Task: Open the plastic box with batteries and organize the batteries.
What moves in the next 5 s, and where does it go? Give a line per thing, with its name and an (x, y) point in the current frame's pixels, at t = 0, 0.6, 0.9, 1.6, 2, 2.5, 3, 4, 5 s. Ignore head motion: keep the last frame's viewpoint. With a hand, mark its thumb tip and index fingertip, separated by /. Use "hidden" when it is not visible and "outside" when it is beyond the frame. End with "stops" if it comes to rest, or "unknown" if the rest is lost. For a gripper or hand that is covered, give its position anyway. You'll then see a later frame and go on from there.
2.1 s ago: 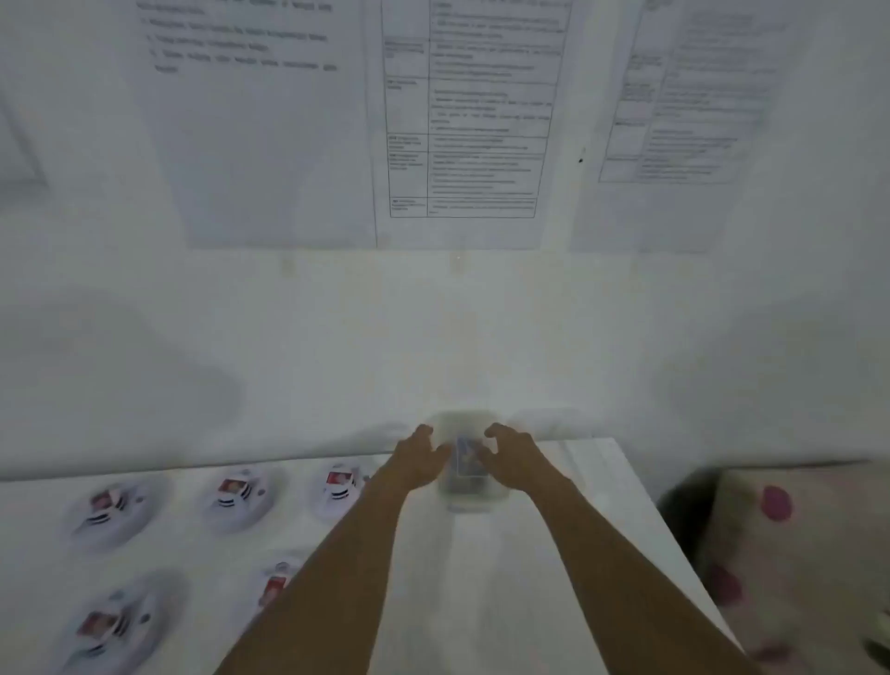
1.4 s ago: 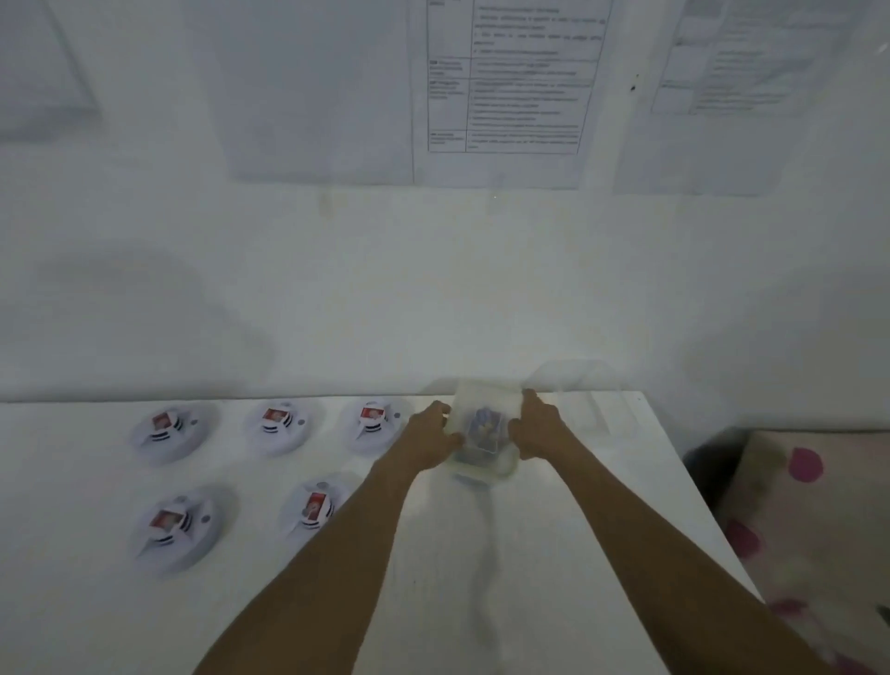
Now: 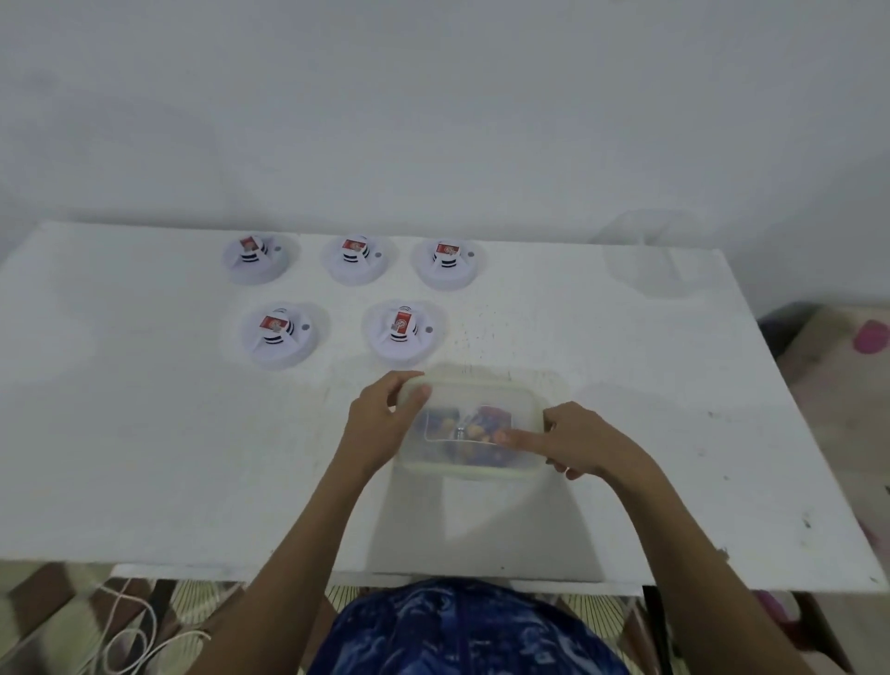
clear plastic battery box: (470, 440) (469, 440) (469, 440) (469, 440) (488, 445) (481, 452) (482, 448) (483, 441) (477, 460)
clear lid with green rim: (470, 425) (469, 429) (469, 430) (469, 429) (490, 435) (483, 439) (483, 437) (505, 357) (530, 388)
left hand: (425, 385)/(426, 380) (413, 419)/(420, 407) (414, 420)/(417, 428) (411, 414)/(412, 439) (416, 399)/(415, 382) (438, 423)/(444, 435) (440, 426)/(452, 439) (417, 369)/(430, 370) (456, 424)/(444, 401)
right hand: (497, 435)/(542, 449) (528, 420)/(522, 427) (525, 418)/(518, 428) (516, 398)/(517, 365) (518, 403)/(522, 418) (511, 421)/(518, 441) (519, 431)/(507, 441) (575, 361)/(568, 360) (566, 386)/(566, 352)

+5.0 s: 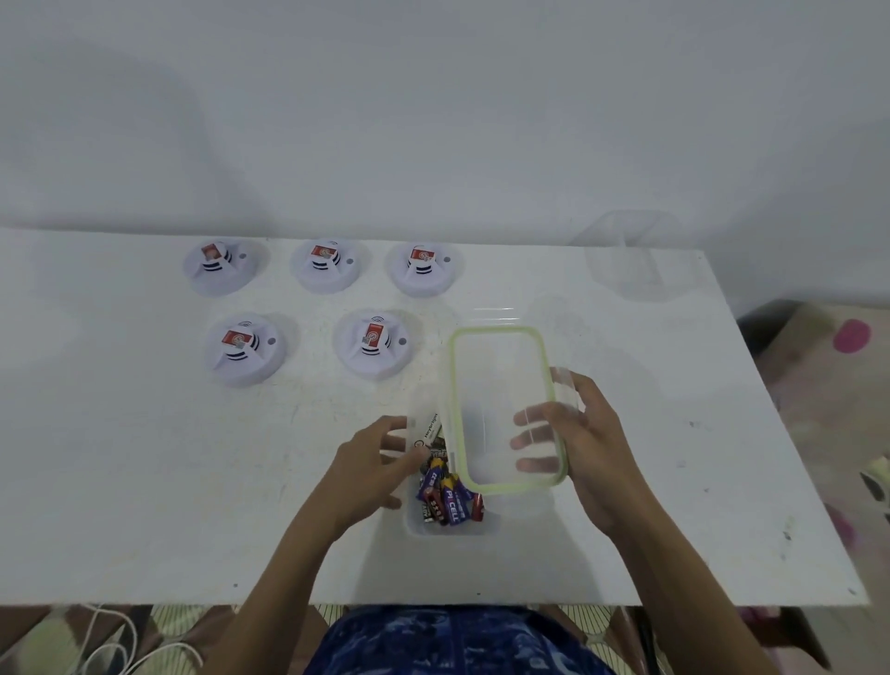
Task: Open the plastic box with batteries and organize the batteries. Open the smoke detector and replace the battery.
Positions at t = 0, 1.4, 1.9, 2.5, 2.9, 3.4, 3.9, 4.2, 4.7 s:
clear plastic battery box: (451, 484) (539, 269) stops
clear lid with green rim: (505, 408) (746, 260) (681, 269) (672, 277) stops
white round smoke detector: (374, 342) (374, 342) (374, 342) (374, 342) (374, 342) (374, 342) (378, 344) (390, 362) (405, 382)
left hand: (428, 445)/(417, 420) (517, 256)/(499, 249) (510, 245)/(496, 239) (504, 240)/(499, 232) (433, 251)/(436, 248) (371, 338)/(359, 313) (385, 354)/(376, 343) (397, 385)/(378, 327) (341, 328)/(416, 355)
right hand: (541, 406)/(542, 369) (782, 262)/(775, 241) (717, 269)/(713, 260) (704, 249)/(733, 226) (594, 251)/(609, 213) (412, 328)/(415, 303) (402, 344)/(401, 327) (436, 361)/(420, 338) (435, 366)/(433, 339)

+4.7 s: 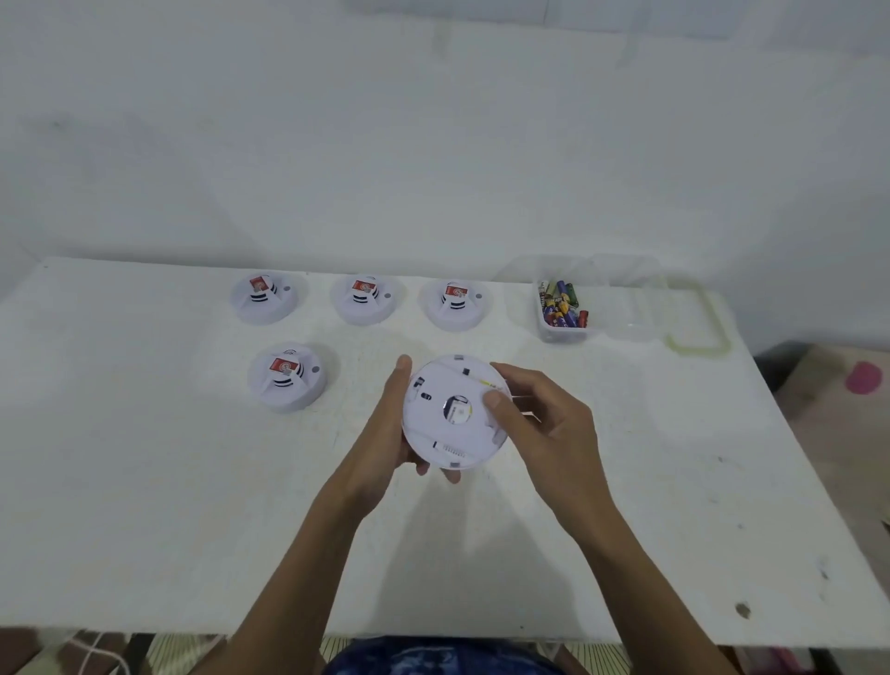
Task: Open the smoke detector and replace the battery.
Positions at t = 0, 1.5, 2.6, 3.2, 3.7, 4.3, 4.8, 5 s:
white round smoke detector: (458, 411) (450, 413) (435, 410) (428, 399) (430, 397) (436, 399) stops
white detector mounting plate: (458, 411) (462, 392) (469, 373) (529, 378) (513, 444) stops
black AA battery: hidden hidden hidden (411, 371) (417, 370) (425, 369) (431, 373) (433, 375)
black AA battery: hidden hidden hidden (418, 384) (423, 383) (430, 382) (438, 386) (440, 388)
left hand: (407, 358)/(474, 384) (422, 358)/(470, 369) (419, 353)/(467, 364) (399, 347)/(448, 350) (409, 359)/(456, 352) (415, 356)/(463, 353) (414, 361)/(466, 358) (416, 362)/(467, 359)
right hand: (493, 396)/(489, 370) (431, 430)/(468, 376) (438, 429)/(470, 358) (522, 394)/(518, 385) (518, 443)/(518, 455) (517, 397)/(515, 394) (436, 385)/(459, 362) (434, 379)/(457, 352)

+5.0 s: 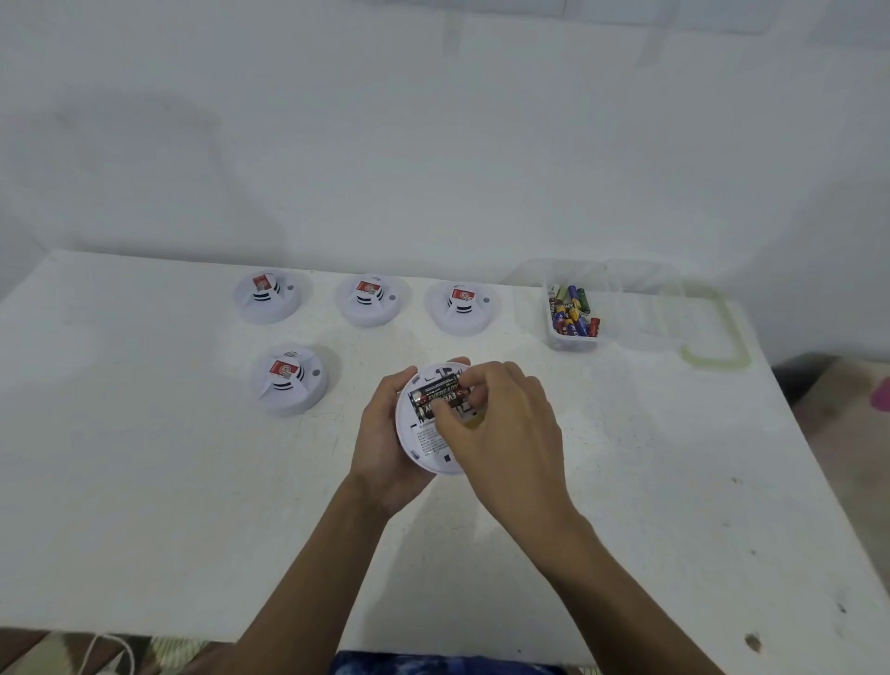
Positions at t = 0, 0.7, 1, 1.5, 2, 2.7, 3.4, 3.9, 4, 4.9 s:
white round smoke detector: (442, 418) (449, 428) (453, 438) (458, 440) (451, 419) (437, 404) (437, 404) (451, 393) (460, 391) (572, 368)
black AA battery: (434, 388) (447, 402) (455, 408) (458, 404) (466, 370) hidden hidden (531, 377) (558, 367) hidden
black AA battery: (441, 402) (439, 415) (437, 420) (454, 417) (441, 402) (433, 390) (426, 393) (482, 368) (516, 357) hidden
left hand: (416, 374)/(470, 373) (420, 377)/(461, 386) (428, 385)/(468, 395) (432, 383)/(478, 392) (424, 365)/(469, 374) (408, 356)/(463, 355) (402, 361)/(455, 357) (418, 346)/(469, 341) (427, 345)/(478, 341) (565, 328)/(585, 331)
right hand: (434, 394)/(460, 366) (440, 399)/(424, 395) (441, 408)/(424, 402) (444, 408)/(428, 405) (456, 374)/(459, 361) (461, 374)/(470, 378) (446, 366)/(465, 370) (495, 360)/(486, 343) (526, 351)/(507, 325) (641, 310)/(629, 314)

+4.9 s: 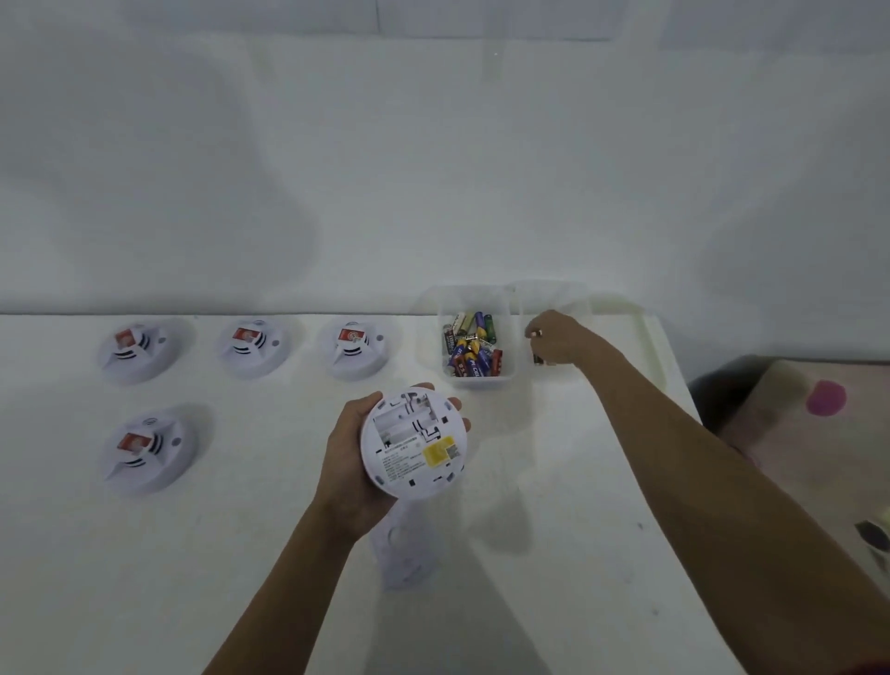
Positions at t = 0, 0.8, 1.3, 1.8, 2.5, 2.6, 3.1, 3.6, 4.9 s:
white round smoke detector: (413, 443) (400, 426) (384, 433) (381, 435) (365, 435) (362, 436) (329, 460) (257, 499) (267, 483)
blue and yellow AA battery: hidden hidden hidden hidden hidden (465, 333) (332, 409) (251, 461) (245, 453)
left hand: (395, 400)/(438, 391) (384, 387)/(428, 377) (364, 395)/(412, 379) (362, 401)/(410, 386) (341, 404)/(395, 384) (338, 403)/(391, 385) (291, 414)/(342, 406) (225, 445)/(273, 448) (236, 423)/(282, 431)
right hand: (541, 341)/(534, 343) (520, 305)/(515, 303) (483, 343)/(479, 335) (476, 322)/(479, 334) (473, 350)/(469, 343) (468, 336)/(466, 328) (344, 400)/(337, 379) (244, 468)/(256, 437) (218, 467)/(254, 433)

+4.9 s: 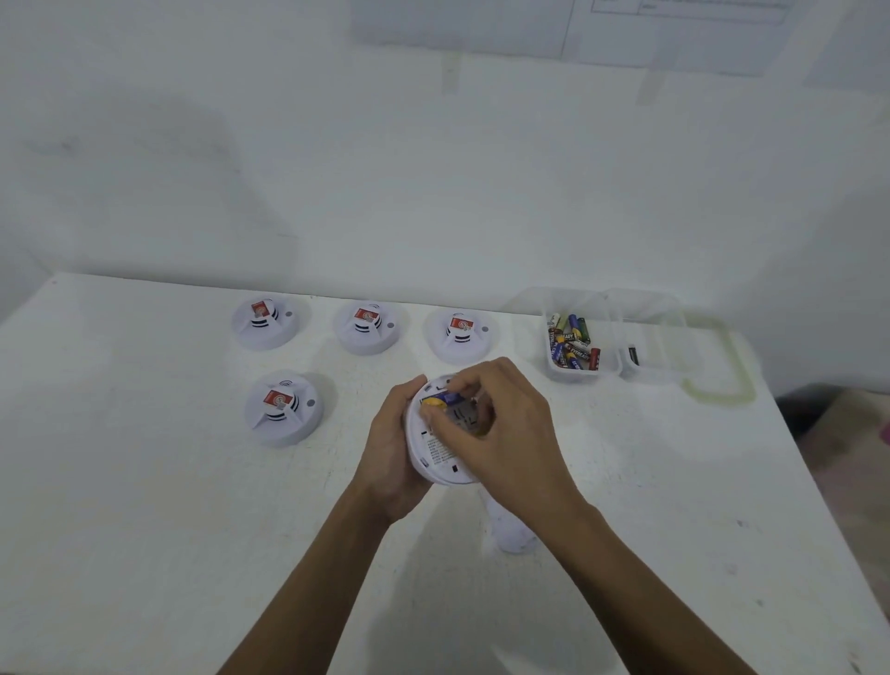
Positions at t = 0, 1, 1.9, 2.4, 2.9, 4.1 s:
white round smoke detector: (449, 430) (436, 433) (438, 433) (434, 428) (431, 434) (435, 449)
white detector mounting plate: (512, 526) (512, 526) (512, 526) (512, 526) (512, 526) (505, 498)
blue and yellow AA battery: (442, 399) (426, 403) (427, 402) (425, 399) (418, 404) (422, 419)
blue and yellow AA battery: hidden (462, 389) (437, 417) (432, 413) (424, 418) (428, 432)
left hand: (417, 378)/(469, 385) (399, 386)/(445, 391) (389, 393)/(434, 397) (383, 393)/(431, 392) (397, 393)/(449, 391) (403, 405)/(455, 403)
right hand: (423, 408)/(447, 385) (443, 398)/(444, 367) (434, 422)/(467, 398) (426, 428)/(455, 402) (485, 420)/(485, 408) (489, 501)/(526, 487)

